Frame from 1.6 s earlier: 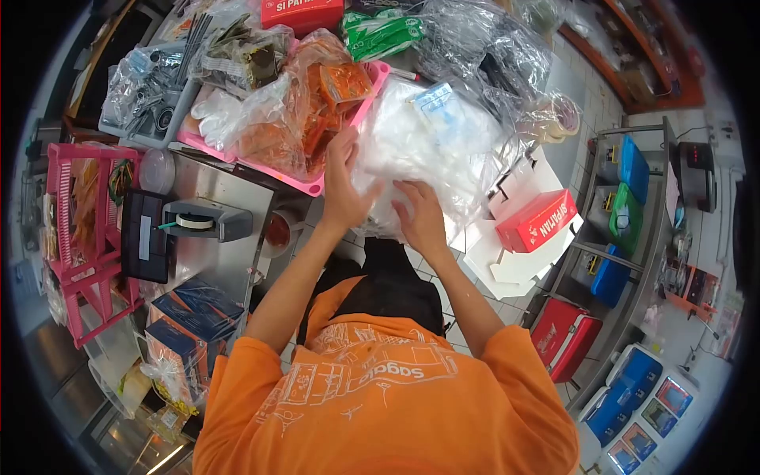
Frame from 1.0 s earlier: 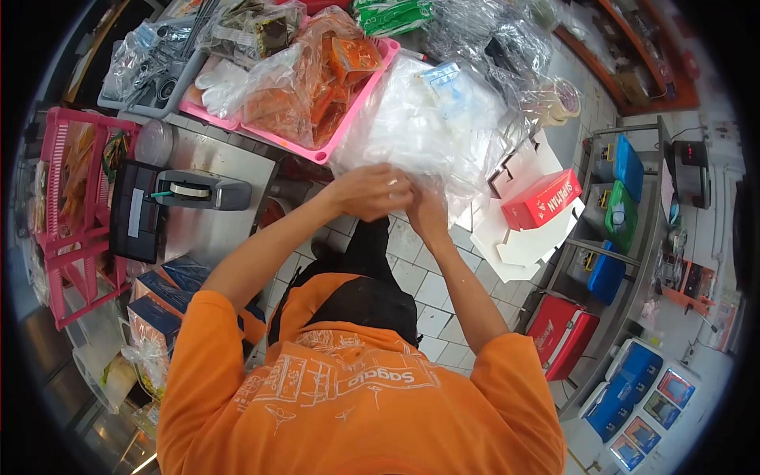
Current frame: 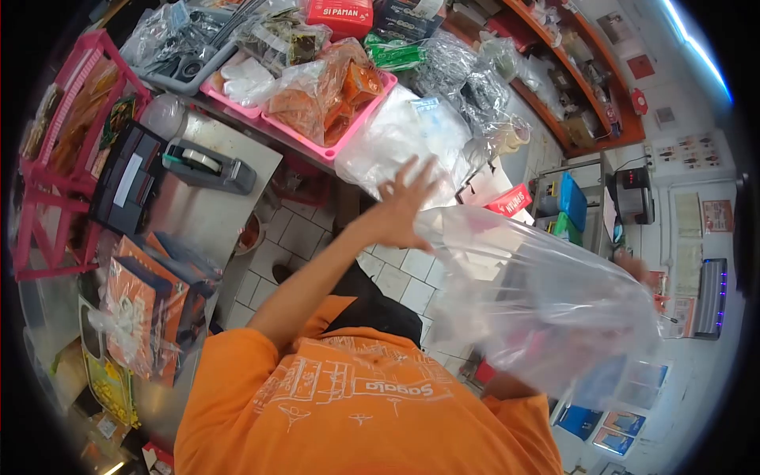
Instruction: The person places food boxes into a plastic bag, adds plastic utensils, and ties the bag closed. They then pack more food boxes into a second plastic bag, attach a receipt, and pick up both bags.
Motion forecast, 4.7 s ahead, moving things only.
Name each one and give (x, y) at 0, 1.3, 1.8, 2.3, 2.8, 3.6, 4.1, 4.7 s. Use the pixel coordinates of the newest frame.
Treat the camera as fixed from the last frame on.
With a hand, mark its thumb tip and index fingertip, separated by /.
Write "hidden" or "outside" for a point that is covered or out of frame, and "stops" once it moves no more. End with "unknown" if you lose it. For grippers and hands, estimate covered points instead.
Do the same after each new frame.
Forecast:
clear plastic carrier bag: (540, 303) (363, 376) outside outside outside outside outside (179, 388)
left hand: (421, 240)/(433, 175) (291, 420)/(289, 400) outside/(252, 467) outside outside outside outside (168, 437)/(165, 427)
right hand: (626, 278)/(631, 270) (445, 253)/(439, 249) (259, 473)/(259, 469) (191, 408)/(174, 406) (178, 457)/(171, 462) (151, 448)/(138, 447) (175, 453)/(175, 454) (116, 367)/(101, 344)

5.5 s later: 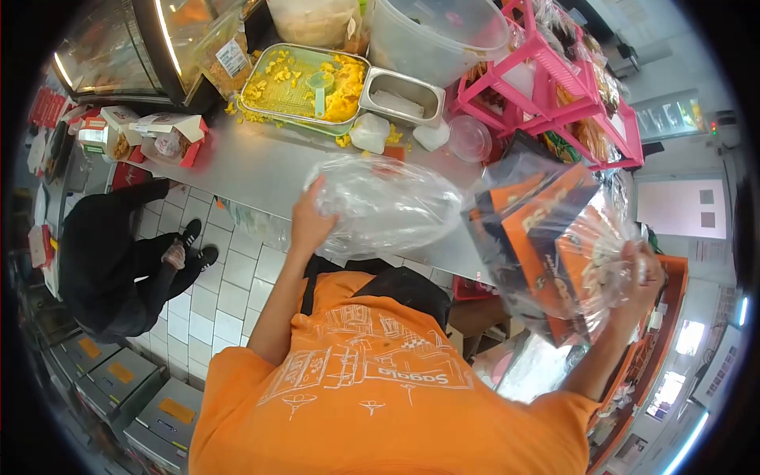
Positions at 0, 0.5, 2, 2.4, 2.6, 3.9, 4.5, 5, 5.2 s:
clear plastic carrier bag: (386, 204) (316, 210) (305, 245) (307, 242) (309, 239) (396, 156) (384, 191) (422, 205) (407, 207)
wrapped stack of orange food boxes: (549, 247) (394, 205) (370, 214) (368, 217) (370, 222) (378, 218) stops
left hand: (336, 214)/(321, 176) (322, 193)/(324, 175) (297, 245)/(303, 243) (297, 262)/(291, 261) (280, 247)/(277, 234) (324, 138)/(311, 141) (283, 258)/(300, 242) (289, 249)/(288, 239) (277, 197)/(271, 198)
right hand: (623, 243)/(618, 259) (484, 207)/(499, 220) (400, 174)/(418, 189) (390, 176)/(415, 196) (384, 200)/(407, 205) (443, 184)/(448, 171) (462, 236)/(462, 229) (490, 203)/(493, 199) (482, 202)/(485, 184)

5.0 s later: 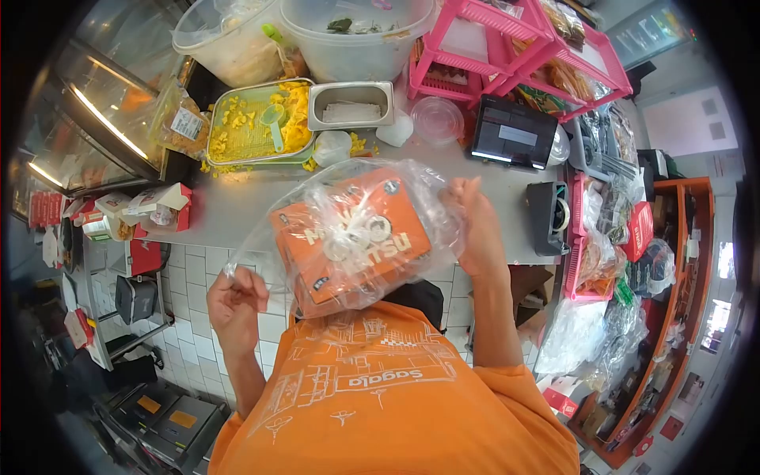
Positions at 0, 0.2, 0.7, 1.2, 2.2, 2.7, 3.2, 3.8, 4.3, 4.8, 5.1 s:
clear plastic carrier bag: (350, 232) (337, 234) (334, 236) (346, 234) (378, 230) (363, 286) (323, 203) (347, 218) stops
wrapped stack of orange food boxes: (351, 237) (351, 237) (351, 237) (336, 246) (375, 238) (367, 283) (347, 216) (355, 203) stops
clear plastic carrier bag: hidden hidden hidden hidden hidden hidden hidden hidden (567, 341) (569, 338) (590, 345)
left hand: (257, 297)/(254, 289) (234, 257)/(233, 257) (225, 249)/(224, 231) (222, 252)/(211, 214) (250, 237)/(237, 237) (360, 356)/(326, 194) (164, 182)/(165, 109) (620, 307)/(626, 299) (557, 327)/(558, 329) (567, 329)/(567, 325) (560, 331)/(572, 323)
right hand: (445, 197)/(449, 190) (443, 195)/(439, 175) (300, 261)/(292, 219) (307, 243)/(348, 233) (524, 175)/(528, 167) (414, 384)/(438, 296) (597, 328)/(600, 318) (568, 341)/(571, 343) (576, 352)/(575, 352) (566, 339)/(566, 337) (590, 351)/(586, 348)

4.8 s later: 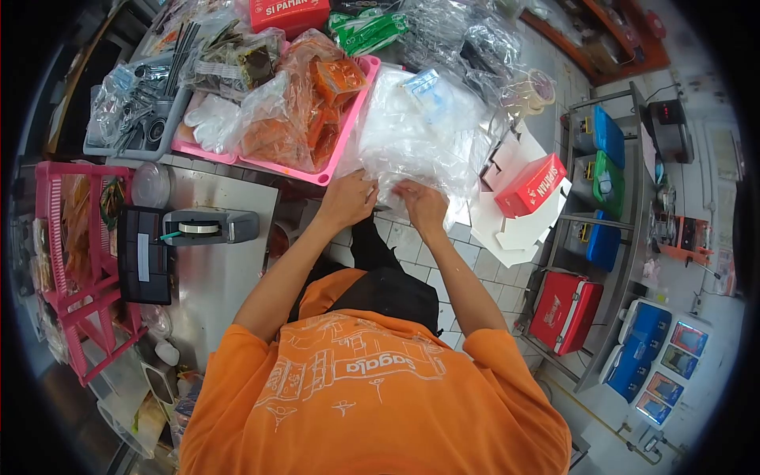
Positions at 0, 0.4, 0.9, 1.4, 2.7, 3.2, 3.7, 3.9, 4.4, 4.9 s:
clear plastic carrier bag: (401, 184) (402, 184) (429, 189) (253, 274) (226, 432) (215, 379) (190, 391) (182, 360) (172, 342) (160, 322)
left hand: (377, 193)/(373, 189) (385, 194)/(380, 169) (386, 192)/(379, 167) (253, 330)/(253, 324) (230, 453)/(205, 415) (221, 395)/(215, 376) (194, 389)/(201, 387) (205, 411)/(215, 419) (198, 417)/(192, 430) (173, 411)/(151, 404)
right hand: (401, 189)/(402, 183) (413, 189)/(407, 190) (470, 190)/(464, 185) (215, 254)/(199, 230) (221, 410)/(205, 402) (174, 336)/(201, 324) (194, 393)/(184, 387) (166, 276)/(171, 277) (160, 153)/(146, 149) (173, 151)/(131, 143)

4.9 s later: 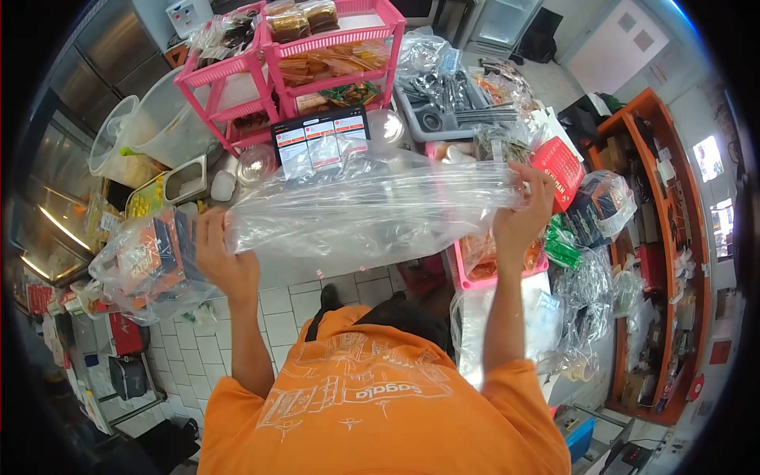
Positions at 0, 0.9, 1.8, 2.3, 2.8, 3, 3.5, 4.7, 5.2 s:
clear plastic carrier bag: (368, 214) (360, 236) (226, 256) (270, 216) (289, 234) (289, 234) (286, 231) (226, 268) (210, 252)
wrapped stack of food boxes with receipt: (600, 208) (600, 208) (599, 206) (623, 189) (548, 125) (589, 139) (501, 189) (262, 210) (256, 214)
left hand: (233, 230)/(234, 199) (232, 200)/(245, 195) (256, 97)/(267, 77) (229, 275)/(226, 271) (429, 237)/(414, 200) (452, 232)/(439, 194) (254, 266)/(224, 267) (220, 276)/(207, 270) (208, 250)/(209, 251)
right hand: (505, 198)/(511, 166) (476, 238)/(485, 215) (621, 190)/(628, 192) (650, 155)/(654, 162) (630, 65)/(642, 63) (647, 68)/(691, 108) (563, 103)/(612, 115) (235, 195)/(235, 190) (227, 209)/(220, 192)

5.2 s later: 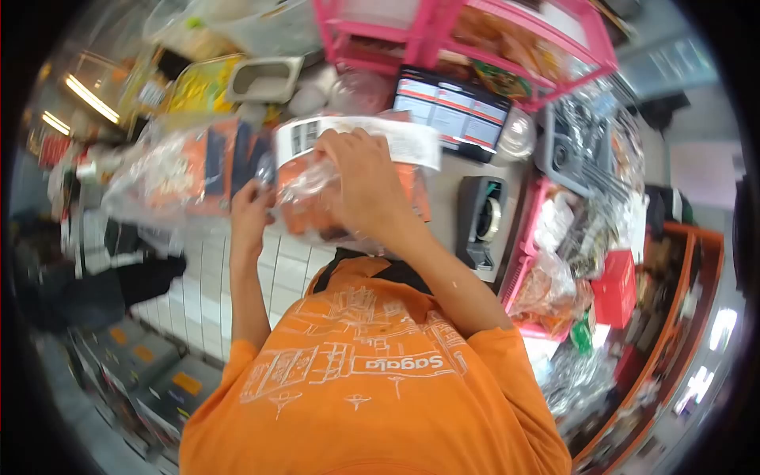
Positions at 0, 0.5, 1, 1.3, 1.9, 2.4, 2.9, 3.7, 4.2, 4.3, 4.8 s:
clear plastic carrier bag: (271, 190) (346, 179) (352, 145) (359, 153) (362, 151) (341, 149) (374, 186) (353, 187) (364, 184) (368, 182) (360, 219)
wrapped stack of food boxes with receipt: (354, 184) (374, 176) (374, 176) (374, 176) (374, 176) (374, 176) (374, 176) (357, 185) (362, 182) (367, 183) (339, 256)
left hand: (271, 193)/(272, 196) (316, 110)/(328, 118) (309, 118)/(300, 114) (312, 137)/(307, 138) (326, 131)/(338, 127) (354, 124)/(343, 117) (287, 176)/(296, 163) (224, 184)/(224, 178) (229, 180)/(229, 130) (221, 179)/(214, 124) (201, 174)/(196, 140)
right hand: (326, 179)/(324, 153) (418, 173)/(426, 164) (417, 163)/(421, 161) (423, 163)/(424, 154) (411, 142)/(412, 144) (364, 137)/(363, 121) (476, 207)/(473, 180) (481, 156)/(499, 134) (527, 160)/(515, 153) (529, 181)/(519, 178) (605, 259)/(567, 142)

